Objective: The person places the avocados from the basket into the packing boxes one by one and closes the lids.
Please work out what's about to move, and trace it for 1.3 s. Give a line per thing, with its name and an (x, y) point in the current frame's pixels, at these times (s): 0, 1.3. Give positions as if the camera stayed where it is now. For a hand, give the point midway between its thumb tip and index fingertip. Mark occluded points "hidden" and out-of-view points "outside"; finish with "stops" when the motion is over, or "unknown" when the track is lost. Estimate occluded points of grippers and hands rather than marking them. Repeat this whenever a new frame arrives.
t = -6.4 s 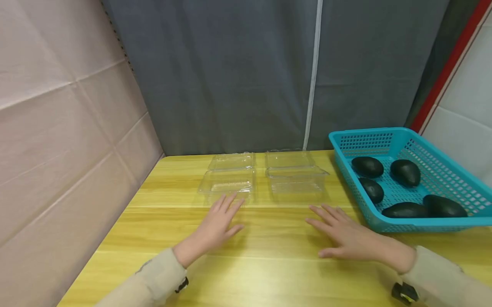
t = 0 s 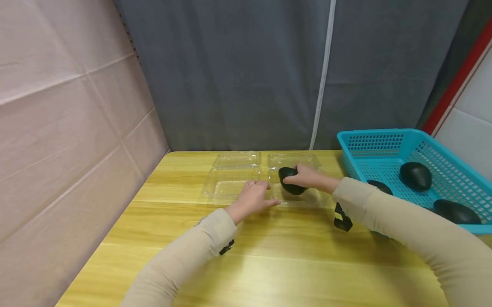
dark green avocado: (291, 181) (283, 189)

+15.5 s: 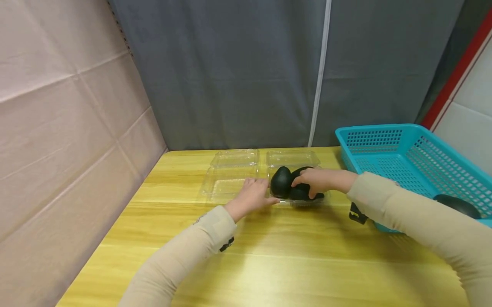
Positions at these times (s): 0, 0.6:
right hand: (303, 193) (306, 158)

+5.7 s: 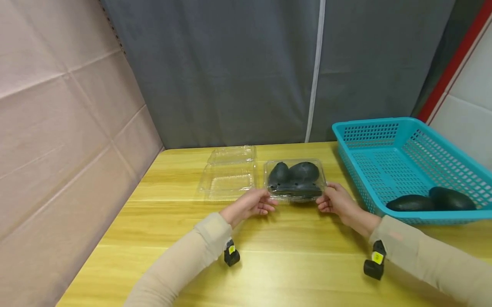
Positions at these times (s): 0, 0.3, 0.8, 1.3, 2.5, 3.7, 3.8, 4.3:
dark green avocado: (279, 175) (279, 175) (279, 175) (279, 175) (279, 162) (280, 147) stops
dark green avocado: (304, 172) (304, 172) (304, 172) (304, 172) (305, 158) (303, 142) stops
clear plastic clamshell box: (295, 181) (295, 181) (295, 181) (295, 181) (294, 164) (293, 150) stops
left hand: (271, 198) (272, 197) (271, 196) (254, 199) (240, 193) (243, 197) stops
right hand: (324, 190) (325, 189) (328, 189) (314, 223) (290, 170) (291, 156) (292, 156) (294, 149)

